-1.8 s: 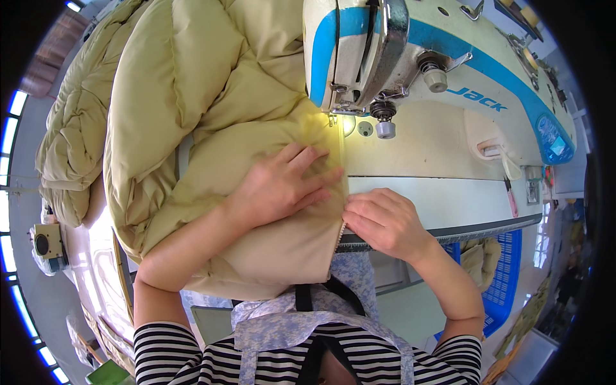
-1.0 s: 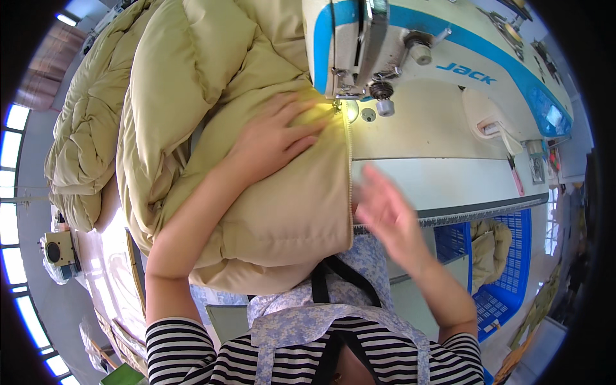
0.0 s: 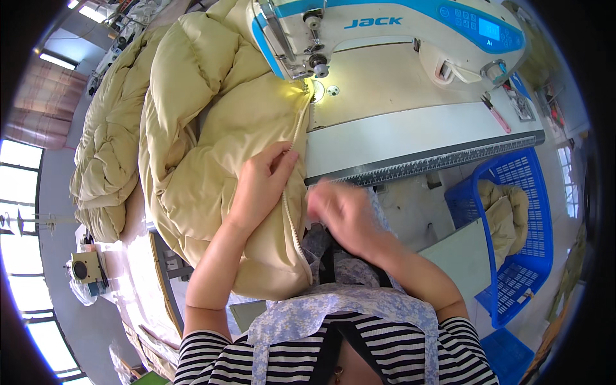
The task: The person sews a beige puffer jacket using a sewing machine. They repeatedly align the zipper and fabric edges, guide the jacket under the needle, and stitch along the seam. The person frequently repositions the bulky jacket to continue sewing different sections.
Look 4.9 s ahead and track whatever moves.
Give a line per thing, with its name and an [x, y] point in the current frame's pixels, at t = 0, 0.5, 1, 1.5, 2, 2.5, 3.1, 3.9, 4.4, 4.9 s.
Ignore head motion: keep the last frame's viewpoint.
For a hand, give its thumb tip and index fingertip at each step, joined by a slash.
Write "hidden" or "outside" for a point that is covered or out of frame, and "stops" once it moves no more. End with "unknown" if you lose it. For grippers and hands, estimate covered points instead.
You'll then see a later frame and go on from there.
beige puffer jacket: [226, 144] [216, 148] [251, 161] [247, 162] [232, 140] [229, 141] [224, 144] [227, 138] [225, 135] [226, 131]
left hand: [293, 154]/[290, 153] [272, 110]/[271, 112] [266, 85]/[266, 93] [297, 102]/[295, 102] [319, 178]/[308, 158] [317, 171]/[310, 144] [292, 121]/[285, 112] [309, 144]/[305, 134] [299, 125]/[302, 110] [296, 116]/[301, 100]
right hand: [303, 200]/[311, 201] [273, 160]/[272, 153] [267, 139]/[274, 124] [263, 153]/[257, 141] [326, 161]/[323, 152] [331, 155]/[325, 144] [316, 108]/[310, 99] [339, 149]/[329, 141] [340, 151]/[331, 144] [337, 141]/[327, 134]

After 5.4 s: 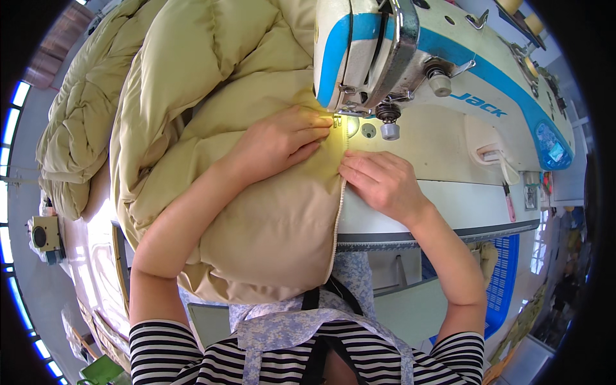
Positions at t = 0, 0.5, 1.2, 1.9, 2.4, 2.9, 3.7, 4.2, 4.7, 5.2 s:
beige puffer jacket: [221, 140] [211, 142] [227, 165] [222, 152] [239, 149] [229, 150] [224, 143] [223, 141] [222, 145] [224, 146]
left hand: [315, 145]/[326, 128] [297, 141]/[310, 120] [325, 182]/[318, 179] [304, 130]/[302, 129] [332, 205]/[326, 195] [323, 166]/[324, 159] [316, 158]/[328, 131] [315, 145]/[328, 126] [313, 129]/[322, 115] [317, 150]/[326, 140]
right hand: [351, 177]/[346, 169] [352, 214]/[352, 182] [294, 286]/[310, 283] [291, 190]/[288, 184] [345, 221]/[342, 211] [345, 215]/[345, 210] [347, 219]/[347, 212] [345, 199]/[345, 192] [347, 183]/[346, 176] [349, 180]/[344, 171]

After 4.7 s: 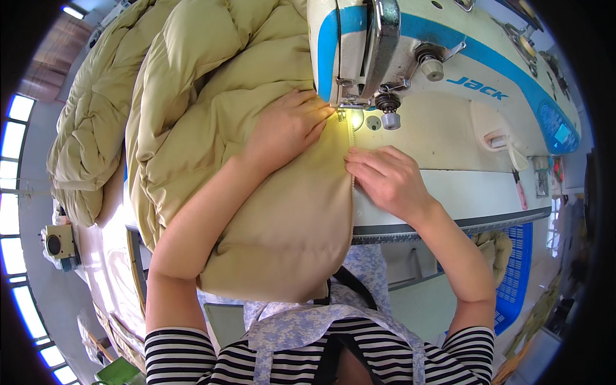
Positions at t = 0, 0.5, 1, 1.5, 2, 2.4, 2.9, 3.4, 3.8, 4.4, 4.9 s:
beige puffer jacket: [231, 144] [233, 146] [230, 135] [245, 126] [257, 124] [201, 139] [210, 157] [232, 145] [198, 183] [202, 133] [205, 132]
left hand: [320, 124]/[328, 110] [325, 144]/[333, 134] [320, 122]/[332, 112] [222, 22]/[193, 0] [182, 72]/[181, 73] [111, 240]/[93, 226] [89, 198]/[74, 184] [170, 124]/[158, 119] [84, 192]/[93, 174] [209, 191]/[212, 158] [236, 138]/[238, 104]
right hand: [356, 176]/[354, 169] [358, 172]/[353, 164] [359, 149]/[350, 139] [361, 151]/[352, 138] [367, 141]/[358, 137] [372, 128]/[364, 125] [374, 155]/[374, 136] [386, 196]/[389, 173] [385, 229]/[377, 221] [326, 267]/[316, 256] [313, 269]/[309, 269]

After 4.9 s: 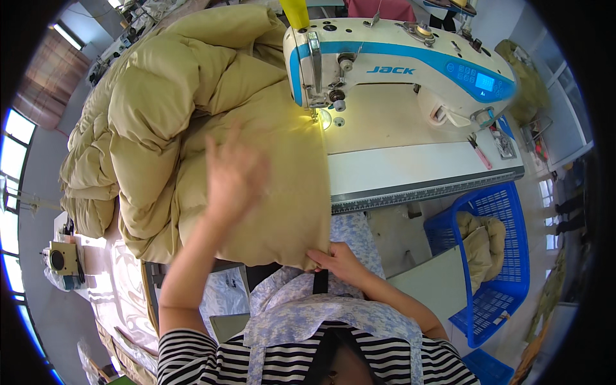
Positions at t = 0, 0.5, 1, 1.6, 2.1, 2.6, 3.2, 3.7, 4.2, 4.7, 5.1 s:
beige puffer jacket: [212, 144] [217, 150] [221, 142] [228, 147] [231, 141] [225, 144] [226, 144] [224, 143] [222, 148] [216, 142] [214, 127]
left hand: [237, 147]/[237, 121] [270, 168]/[269, 149] [302, 164]/[297, 164] [296, 126]/[292, 127] [323, 178]/[317, 172] [312, 145]/[313, 137] [305, 145]/[310, 132] [304, 138]/[309, 125] [302, 139]/[307, 129] [299, 126]/[301, 122] [325, 254]/[334, 249]
right hand: [307, 253]/[304, 258] [321, 262]/[319, 269] [301, 226]/[305, 227] [276, 163]/[271, 150] [322, 203]/[319, 197] [338, 186]/[335, 181] [336, 191]/[334, 186] [336, 180]/[332, 175] [337, 174]/[332, 170] [336, 168]/[328, 157] [352, 207]/[335, 199]

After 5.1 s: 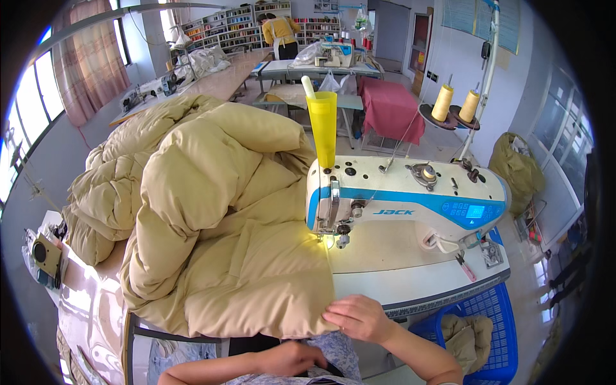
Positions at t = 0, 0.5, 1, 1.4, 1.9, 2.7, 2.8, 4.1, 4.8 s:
beige puffer jacket: [231, 226] [221, 225] [218, 226] [223, 233] [226, 220] [226, 230] [230, 227] [236, 225] [230, 228]
left hand: [308, 354]/[317, 351] [226, 324]/[229, 318] [306, 336]/[310, 302] [275, 258]/[275, 254] [291, 261]/[292, 249] [306, 288]/[313, 272] [295, 274]/[298, 261] [305, 281]/[308, 271] [312, 261]/[316, 250]
right hand: [339, 319]/[326, 312] [308, 329]/[302, 322] [304, 321]/[308, 314] [294, 299]/[313, 270] [266, 282]/[270, 261] [311, 299]/[316, 292] [318, 284]/[324, 273] [320, 277]/[323, 270] [328, 302]/[323, 294]

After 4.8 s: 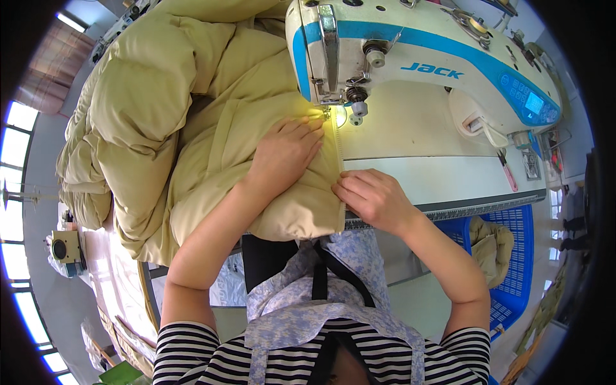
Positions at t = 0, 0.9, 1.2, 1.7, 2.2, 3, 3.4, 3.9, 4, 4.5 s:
left hand: [321, 146]/[325, 130] [316, 136]/[323, 117] [316, 155]/[323, 137] [312, 134]/[319, 118] [309, 200]/[328, 173] [312, 196]/[322, 181] [324, 192]/[321, 184] [315, 157]/[322, 140] [316, 154]/[324, 135] [310, 142]/[320, 120]
right hand: [346, 199]/[339, 189] [346, 188]/[339, 177] [347, 186]/[338, 174] [338, 177]/[332, 162] [342, 215]/[342, 206] [300, 219]/[296, 196] [341, 206]/[336, 195] [345, 211]/[342, 205] [346, 212]/[343, 205] [344, 198]/[341, 191]

